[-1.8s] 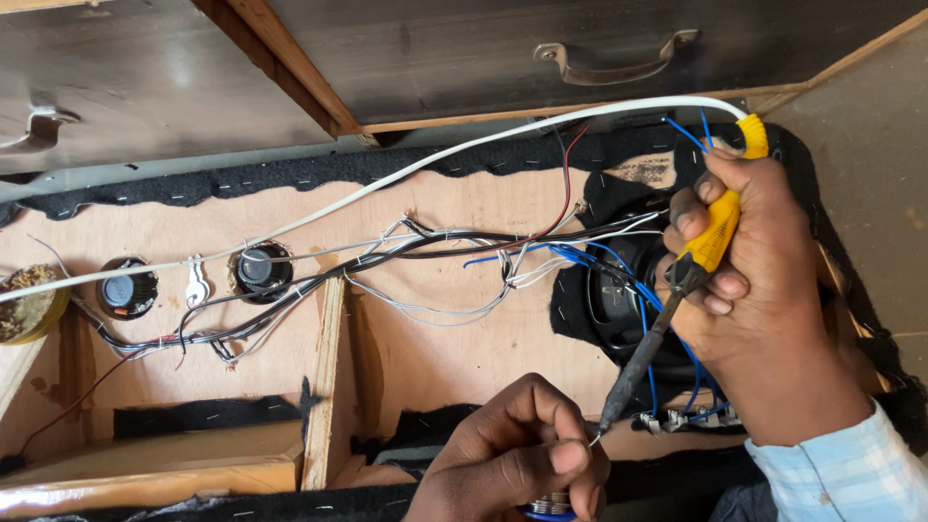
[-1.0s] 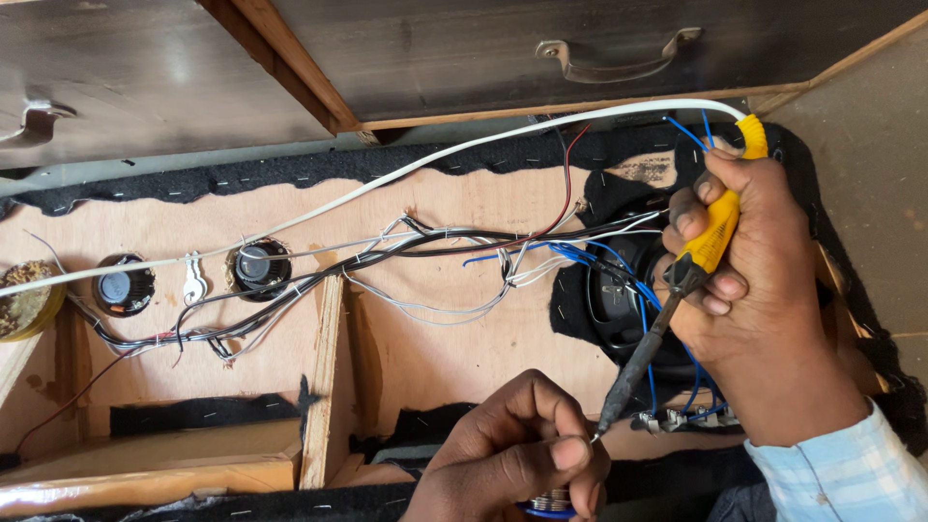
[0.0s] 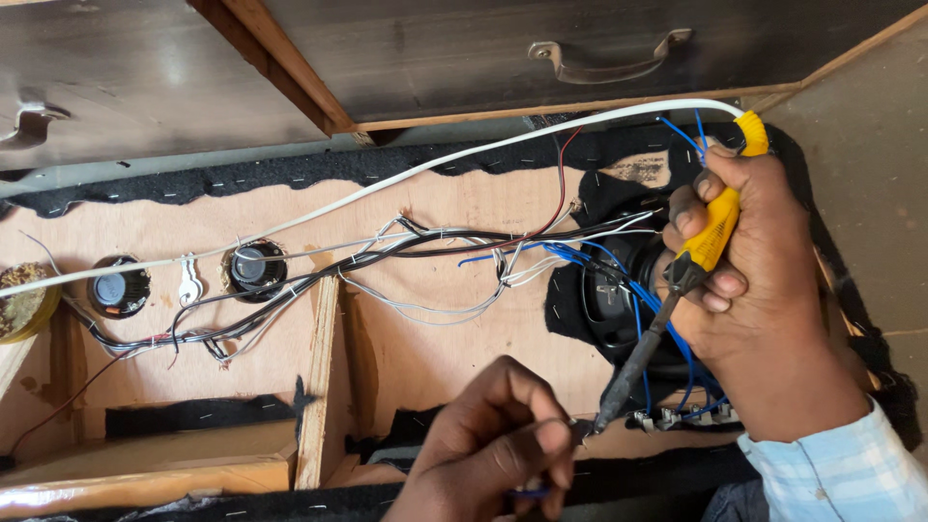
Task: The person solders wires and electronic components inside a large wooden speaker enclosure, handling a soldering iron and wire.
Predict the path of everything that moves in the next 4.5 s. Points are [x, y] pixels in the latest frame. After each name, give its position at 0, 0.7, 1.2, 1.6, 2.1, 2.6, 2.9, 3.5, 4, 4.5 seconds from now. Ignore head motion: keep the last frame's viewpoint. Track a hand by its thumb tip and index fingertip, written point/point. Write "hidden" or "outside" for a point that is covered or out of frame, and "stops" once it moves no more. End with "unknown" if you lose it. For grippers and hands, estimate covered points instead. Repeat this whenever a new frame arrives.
yellow soldering iron: [700, 251] [699, 249] [694, 251] [695, 252] [759, 240] outside outside outside outside [905, 114]
blue spool of solder wire: [531, 486] [502, 437] [496, 433] [494, 426] hidden hidden hidden hidden hidden hidden
black cable with white leads: [587, 232] [587, 232] [587, 232] [587, 232] [587, 232] [587, 232] [587, 232] [587, 232] [586, 237] [587, 271]
bundle of blue wires: [576, 255] [576, 255] [576, 255] [576, 255] [576, 255] [576, 255] [656, 298] [619, 362] [664, 302] [664, 302]
left hand: [555, 425]/[549, 436] [551, 429]/[533, 422] [542, 438]/[523, 426] [544, 431]/[525, 419] [460, 381]/[459, 360] [551, 339]/[580, 290] [596, 312]/[636, 284] [575, 307]/[572, 293] [600, 244]/[600, 234] [588, 272]/[574, 263]
right hand: [723, 147]/[720, 194] [738, 146]/[730, 184] [740, 145]/[726, 181] [741, 146]/[727, 183] [822, 105]/[794, 149] outside outside outside outside outside

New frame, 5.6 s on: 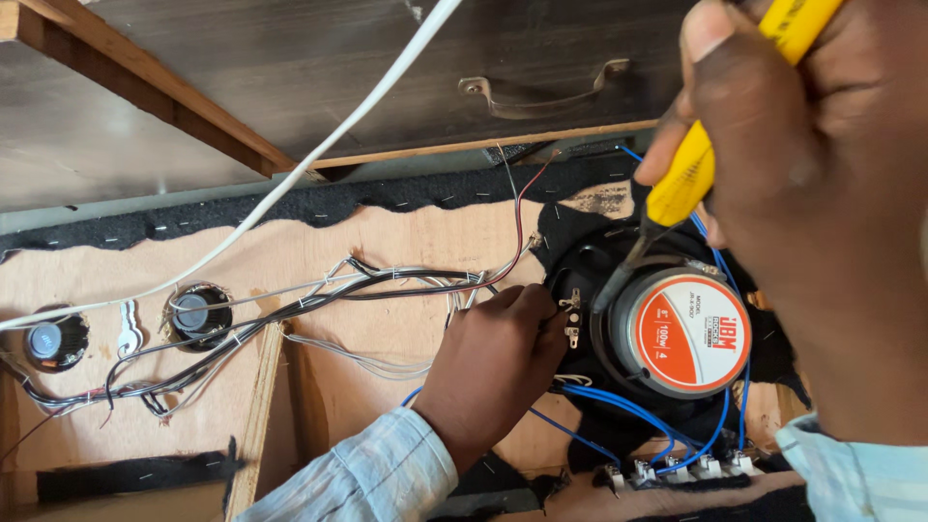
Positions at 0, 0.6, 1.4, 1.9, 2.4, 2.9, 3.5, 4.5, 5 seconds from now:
yellow soldering iron: [687, 174] [653, 157] [645, 163] [686, 210] [740, 256] [705, 285] [729, 259] [725, 262] [719, 268]
right hand: [715, 31]/[701, 99] [631, 72]/[649, 104] [622, 74]/[636, 109] [654, 152]/[666, 188] [715, 162]/[749, 256] [643, 235]/[650, 226] [690, 185]/[735, 266] [706, 183]/[752, 270] [687, 196]/[729, 274]

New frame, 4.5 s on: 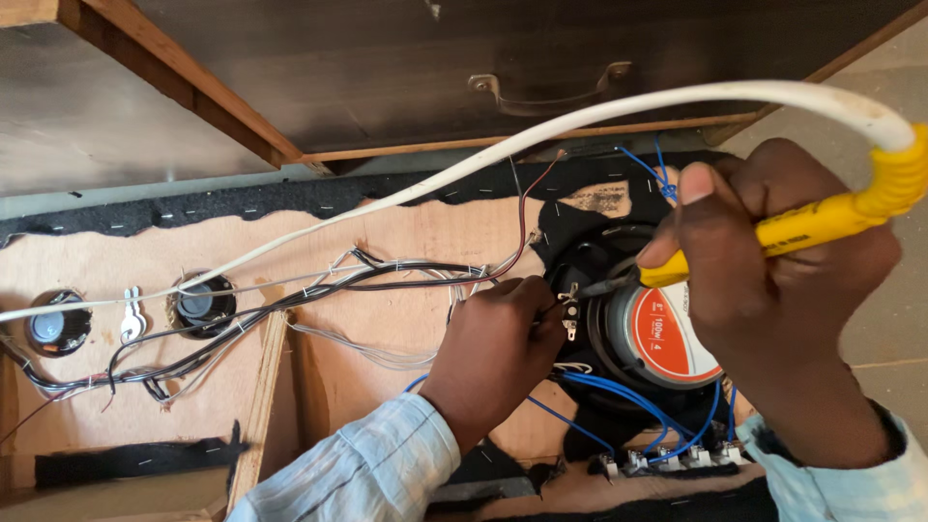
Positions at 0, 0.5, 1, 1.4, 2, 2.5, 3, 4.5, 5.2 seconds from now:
yellow soldering iron: [718, 249] [712, 255] [701, 231] [707, 220] [699, 224] [687, 257] [769, 233] [822, 249] [749, 347]
blue spool of solder wire: hidden hidden hidden hidden hidden hidden hidden [433, 384] [562, 390]
black cable with white leads: [557, 303] [556, 301] [556, 304] [554, 298] [551, 295] [551, 298] [551, 298] [505, 305] [505, 305]
left hand: [556, 318]/[543, 316] [555, 313]/[542, 313] [558, 313]/[544, 312] [553, 310]/[538, 309] [550, 308]/[539, 308] [550, 310]/[535, 309] [550, 311]/[536, 310] [412, 413]/[430, 369] [621, 414]/[538, 257]
right hand: [703, 176]/[742, 258] [684, 187]/[721, 261] [659, 188]/[682, 233] [675, 168]/[686, 213] [670, 169]/[689, 218] [624, 208]/[646, 242] [750, 162]/[767, 219] [802, 260]/[806, 241] [652, 447]/[624, 340]

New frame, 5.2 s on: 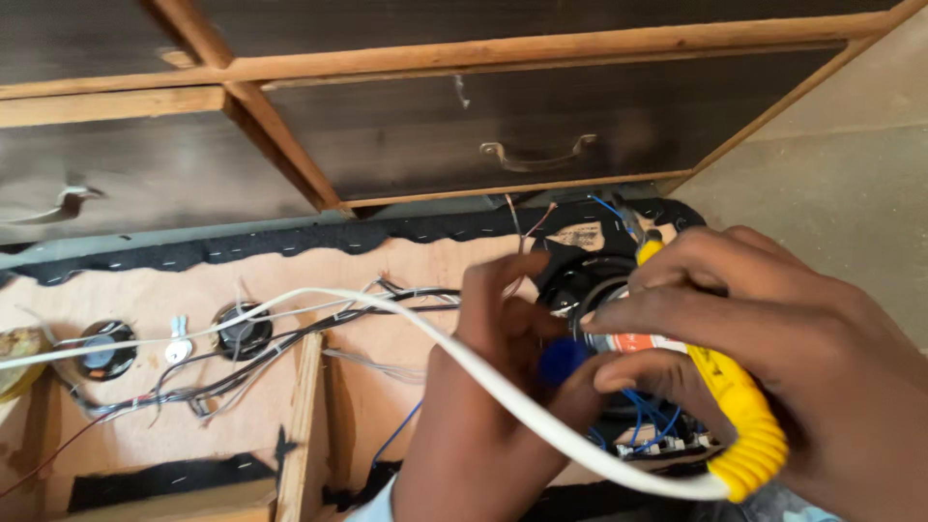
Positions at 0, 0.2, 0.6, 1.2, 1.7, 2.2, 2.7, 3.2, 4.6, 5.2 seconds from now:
yellow soldering iron: [684, 319] [726, 312] [816, 200] [674, 195] [657, 187] [657, 188] [656, 189] [646, 198] [643, 207] [638, 211]
blue spool of solder wire: [563, 361] [582, 351] [545, 334] [518, 323] stops
left hand: [604, 374]/[541, 267] [623, 370]/[581, 242] [546, 278]/[546, 267] [539, 317]/[540, 311] stops
right hand: [626, 394]/[604, 321] [662, 327]/[650, 299] [717, 180]/[724, 179] [672, 145]/[684, 169] [646, 155]/[655, 181] [641, 155]/[653, 181] [641, 157]/[652, 184] [619, 170]/[631, 196] [619, 178]/[635, 205] [605, 194]/[625, 219]

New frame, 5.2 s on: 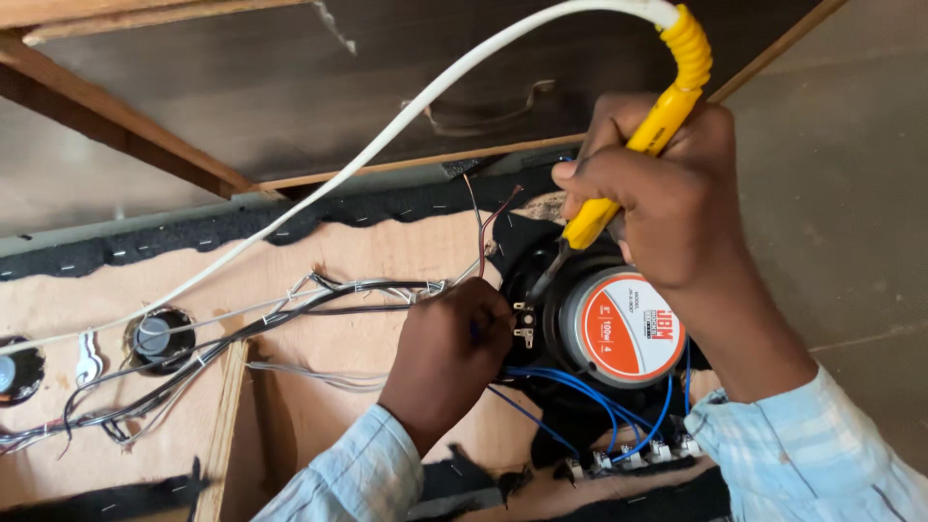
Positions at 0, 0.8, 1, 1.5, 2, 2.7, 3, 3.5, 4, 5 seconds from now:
blue spool of solder wire: [474, 331] [480, 322] [481, 324] [481, 321] [482, 320] [481, 322] [478, 321] hidden hidden [350, 415]
black cable with white leads: hidden hidden hidden hidden hidden hidden hidden [476, 342] [498, 340] [509, 310]
left hand: [501, 321]/[501, 316] [504, 316]/[503, 310] [505, 316]/[503, 311] [497, 316]/[503, 312] [499, 317]/[502, 313] [499, 316]/[502, 312] [497, 313]/[500, 308] [437, 395]/[441, 367] [495, 345]/[494, 331] [508, 320]/[494, 318]
right hand: [566, 174]/[593, 206] [565, 168]/[597, 203] [571, 165]/[600, 202] [569, 164]/[597, 199] [571, 161]/[599, 196] [569, 163]/[595, 196] [569, 164]/[590, 199] [574, 167]/[597, 196] [568, 180]/[586, 194] [581, 161]/[594, 198]

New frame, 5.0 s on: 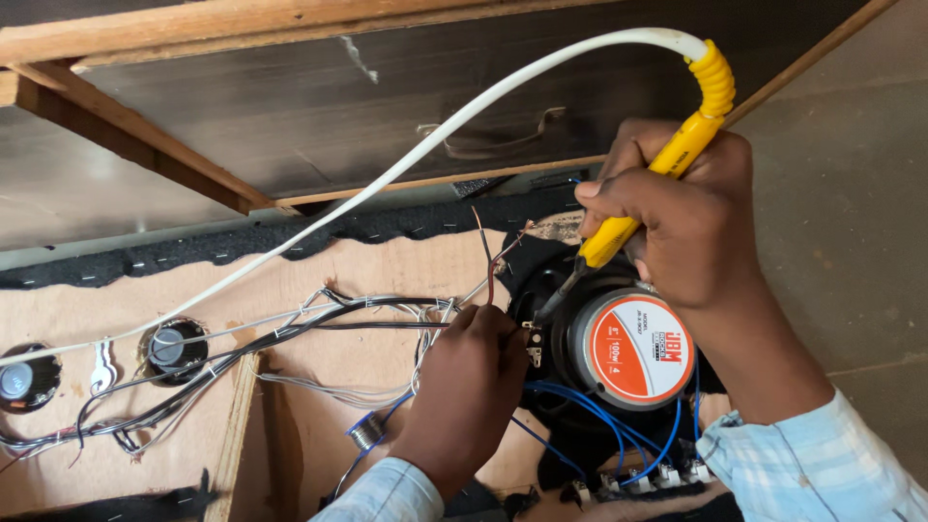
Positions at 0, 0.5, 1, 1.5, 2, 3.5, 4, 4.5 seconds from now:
yellow soldering iron: [626, 219] [626, 220] [605, 265] [636, 264] [634, 271] [655, 264] [645, 267] [613, 320]
right hand: [598, 187]/[610, 222] [595, 185]/[614, 222] [558, 261]/[601, 276] [589, 246]/[604, 267] [597, 261]/[614, 284] [615, 243]/[628, 266] [609, 240]/[615, 257] [565, 313]/[585, 319]

